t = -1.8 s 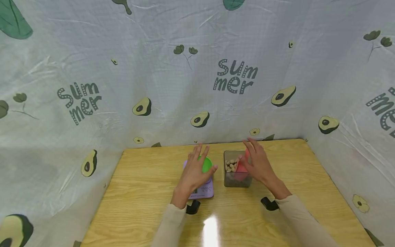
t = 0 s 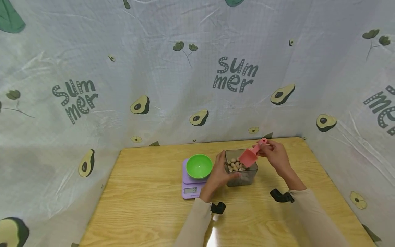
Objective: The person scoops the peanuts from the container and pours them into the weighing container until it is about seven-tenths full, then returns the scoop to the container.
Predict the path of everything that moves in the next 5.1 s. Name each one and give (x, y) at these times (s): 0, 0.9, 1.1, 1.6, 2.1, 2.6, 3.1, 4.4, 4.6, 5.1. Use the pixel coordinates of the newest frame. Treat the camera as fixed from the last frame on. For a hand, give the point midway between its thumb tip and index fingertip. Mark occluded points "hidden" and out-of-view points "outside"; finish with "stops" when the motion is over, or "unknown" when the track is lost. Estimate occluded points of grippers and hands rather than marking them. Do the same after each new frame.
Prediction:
pink plastic scoop: (251, 155) (251, 151) (249, 157) (247, 159) (249, 158) (248, 160) (251, 156) (223, 149) (217, 151) (209, 154)
right hand: (254, 143) (250, 150) (251, 151) (252, 151) (256, 150) (256, 152) (263, 149) (235, 144) (228, 145) (216, 146)

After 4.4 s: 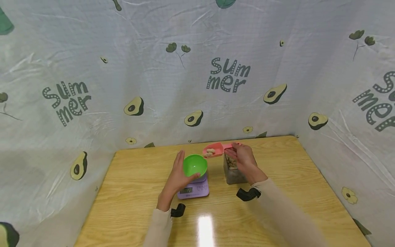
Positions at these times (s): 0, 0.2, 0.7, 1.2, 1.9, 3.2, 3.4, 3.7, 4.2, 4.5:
pink plastic scoop: (217, 149) (211, 151) (203, 155) (203, 154) (244, 146) (245, 160) (244, 161) (246, 160) (243, 160) (242, 157)
left hand: (189, 162) (188, 167) (184, 168) (182, 166) (218, 158) unknown
right hand: (229, 144) (222, 145) (210, 147) (206, 147) (251, 140) (248, 151) stops

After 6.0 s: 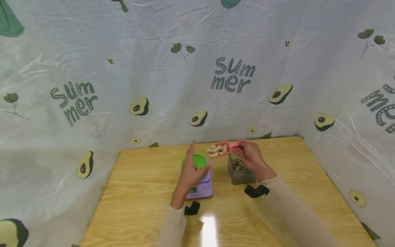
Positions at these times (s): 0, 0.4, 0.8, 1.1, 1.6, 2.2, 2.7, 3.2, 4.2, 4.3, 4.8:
pink plastic scoop: (224, 148) (211, 151) (204, 155) (204, 156) (209, 155) (244, 147) (248, 152) (248, 154) (247, 158) stops
left hand: (200, 153) (188, 161) (187, 168) (187, 168) (186, 166) (211, 158) (233, 158) stops
right hand: (236, 141) (222, 143) (214, 145) (209, 146) (215, 146) (255, 140) (247, 150) (247, 150) (247, 150) (249, 149) (252, 148)

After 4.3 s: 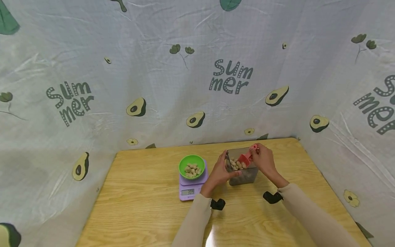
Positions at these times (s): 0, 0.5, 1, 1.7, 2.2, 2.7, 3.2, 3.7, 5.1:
pink plastic scoop: (246, 158) (246, 160) (243, 159) (251, 154) (244, 149) (228, 148) (214, 152) (207, 154) (223, 149)
left hand: (231, 160) (231, 160) (231, 160) (230, 158) (217, 155) (197, 157) (189, 164) (186, 168) (183, 159)
right hand: (247, 149) (250, 148) (250, 149) (263, 148) (256, 142) (240, 142) (226, 144) (217, 146) (235, 143)

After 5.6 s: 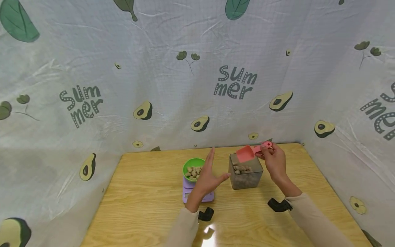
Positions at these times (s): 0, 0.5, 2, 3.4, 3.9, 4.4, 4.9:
pink plastic scoop: (249, 153) (252, 157) (246, 163) (255, 155) (245, 153) (231, 153) (215, 155)
left hand: (219, 160) (233, 163) (235, 164) (228, 158) (216, 154) (193, 161) (190, 172)
right hand: (258, 145) (257, 149) (252, 154) (269, 150) (258, 147) (243, 147) (225, 149)

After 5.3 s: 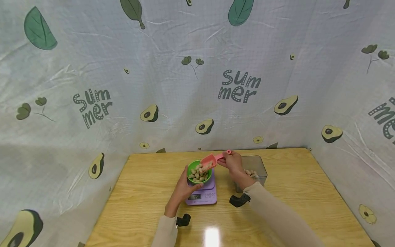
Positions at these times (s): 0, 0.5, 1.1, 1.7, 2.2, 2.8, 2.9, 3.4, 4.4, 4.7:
pink plastic scoop: (212, 161) (207, 159) (221, 156) (243, 156) (259, 158) (258, 163) (255, 163) (251, 167) (249, 169) (247, 170)
left hand: (192, 174) (192, 174) (191, 171) (208, 162) (236, 163) (240, 167) stops
right hand: (220, 153) (211, 152) (230, 150) (256, 150) (271, 152) (261, 157) (256, 159) (252, 160) stops

